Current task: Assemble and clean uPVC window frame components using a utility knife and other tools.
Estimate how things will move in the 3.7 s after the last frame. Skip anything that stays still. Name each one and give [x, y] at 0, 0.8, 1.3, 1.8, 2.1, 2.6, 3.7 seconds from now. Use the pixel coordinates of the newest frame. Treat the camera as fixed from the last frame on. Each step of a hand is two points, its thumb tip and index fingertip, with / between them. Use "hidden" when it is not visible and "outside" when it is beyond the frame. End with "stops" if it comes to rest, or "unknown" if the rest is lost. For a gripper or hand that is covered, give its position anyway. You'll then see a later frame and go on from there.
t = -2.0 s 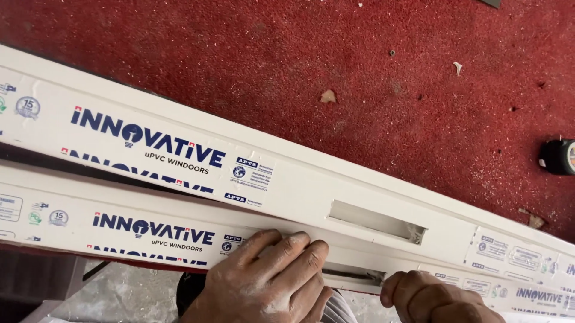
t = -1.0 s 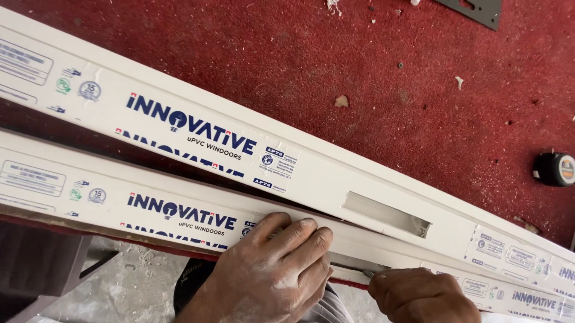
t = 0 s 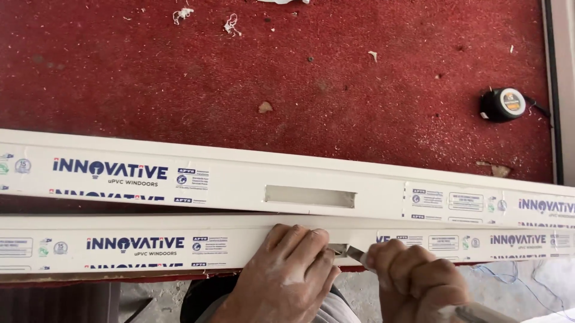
white utility knife: [431, 294] [379, 287] [428, 315] [309, 298] outside [232, 299] outside
white uPVC window frame: [243, 182] [243, 182] [243, 182] [243, 182] [243, 182] [243, 182] [218, 195]
left hand: [339, 278]/[325, 261] [195, 255]/[183, 248] [256, 278]/[259, 257] [275, 291]/[270, 271] [204, 258]/[201, 255] [177, 265]/[185, 251] [248, 255]/[224, 167]
right hand: [459, 296]/[414, 293] [371, 252]/[361, 276] [393, 289]/[385, 293] [322, 307]/[325, 257] [316, 312]/[315, 296] [257, 305]/[251, 265] outside/[470, 316]

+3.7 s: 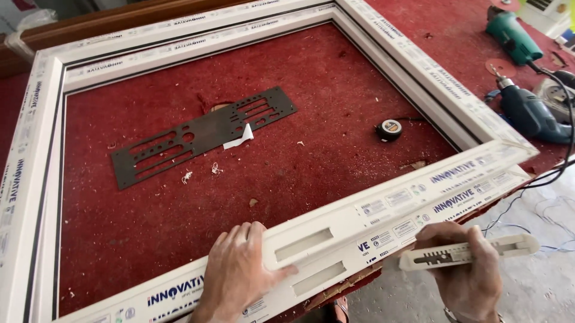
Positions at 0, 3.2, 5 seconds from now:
white utility knife: [467, 253] [349, 231] [343, 242]
white uPVC window frame: [265, 251] [259, 267] [259, 267]
left hand: [297, 273]/[261, 234] [314, 241]/[368, 237] [321, 251]/[354, 245]

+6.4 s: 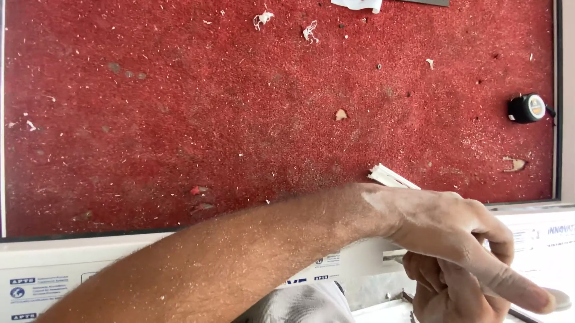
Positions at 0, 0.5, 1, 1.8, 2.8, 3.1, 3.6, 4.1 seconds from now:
white utility knife: [508, 293] [508, 302] [501, 316] [551, 310] [436, 264] [424, 261] [523, 272] [541, 299]
white uPVC window frame: [361, 257] [361, 257] [361, 257] [369, 266] [370, 268] [367, 268] [373, 266] [379, 272]
left hand: [507, 295]/[493, 294] [513, 301]/[496, 297] [509, 293]/[474, 287] [444, 224]/[396, 228] [425, 211]/[387, 218] [426, 216]/[389, 220] [435, 220]/[409, 215] [442, 220]/[422, 213]
right hand: [474, 220]/[424, 228] [457, 125]/[405, 150] [556, 165]/[470, 189] [556, 286]/[523, 299] [451, 270]/[451, 266] [447, 278]/[462, 287] [567, 254]/[531, 280] [516, 255]/[511, 295]

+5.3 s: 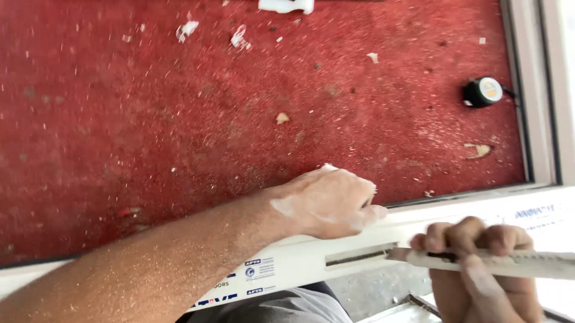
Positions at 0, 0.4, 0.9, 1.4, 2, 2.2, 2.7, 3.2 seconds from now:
white utility knife: [481, 262] [451, 286] [470, 275] [446, 286] [459, 281] [461, 288] [468, 289] [448, 292]
left hand: [378, 210]/[353, 210] [441, 235]/[441, 254] [418, 280]/[462, 266] [412, 300]/[463, 286] [407, 294]/[454, 284] [403, 295]/[450, 290] [429, 296]/[477, 287] [409, 297]/[450, 295]
right hand: [462, 262]/[488, 260] [401, 276]/[408, 253] [395, 266]/[460, 258] [409, 270]/[459, 276] [423, 269]/[464, 283] [424, 272]/[459, 292] [423, 278]/[476, 284] [407, 276]/[440, 294]

